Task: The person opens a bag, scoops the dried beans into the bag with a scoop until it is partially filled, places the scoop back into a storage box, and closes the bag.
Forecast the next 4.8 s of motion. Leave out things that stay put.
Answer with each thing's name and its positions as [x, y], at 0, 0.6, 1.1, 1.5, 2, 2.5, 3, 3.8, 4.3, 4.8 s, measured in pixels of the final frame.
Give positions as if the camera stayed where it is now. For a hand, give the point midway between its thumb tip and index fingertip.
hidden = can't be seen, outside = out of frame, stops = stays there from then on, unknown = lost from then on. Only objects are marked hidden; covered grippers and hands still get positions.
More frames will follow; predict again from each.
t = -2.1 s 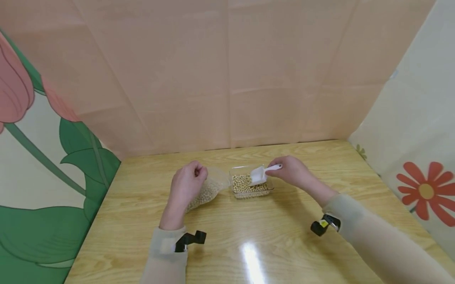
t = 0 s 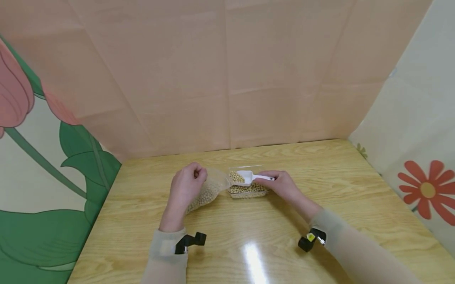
white plastic scoop: [249, 177] [254, 177] [256, 174] [253, 173] [242, 174] [232, 175] [226, 175] [245, 168] [264, 166] [268, 170]
right hand: [264, 178] [271, 178] [274, 174] [272, 173] [260, 174] [248, 176] [241, 175] [261, 168] [279, 165] [280, 167]

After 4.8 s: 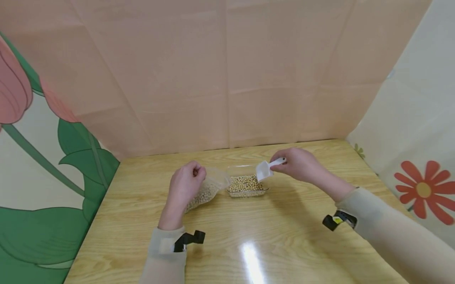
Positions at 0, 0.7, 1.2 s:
white plastic scoop: [267, 169] [261, 174] [255, 175]
right hand: [279, 167] [272, 171] [268, 173]

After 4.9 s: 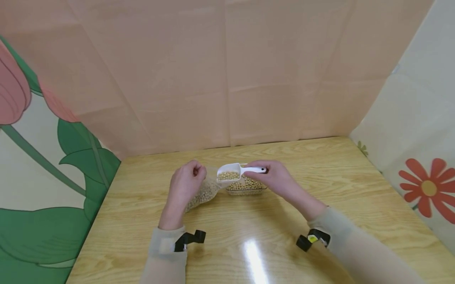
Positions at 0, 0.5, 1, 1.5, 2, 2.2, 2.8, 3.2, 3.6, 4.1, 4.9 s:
white plastic scoop: [236, 172] [230, 172] [229, 171] [240, 165] [259, 164] [267, 164] [282, 163] [288, 164] [278, 167] [262, 175] [256, 180]
left hand: [211, 172] [211, 172] [211, 171] [210, 171] [209, 173] [207, 173] [204, 172] [201, 171] [201, 171] [200, 170] [197, 167]
right hand: [253, 172] [246, 172] [245, 170] [257, 165] [278, 165] [286, 166] [301, 166] [307, 167] [297, 170] [279, 175] [273, 176]

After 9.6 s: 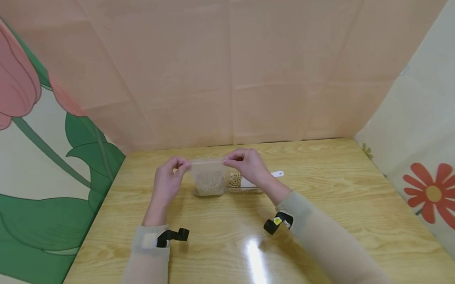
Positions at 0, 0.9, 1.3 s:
left hand: [197, 165] [206, 165] [206, 165]

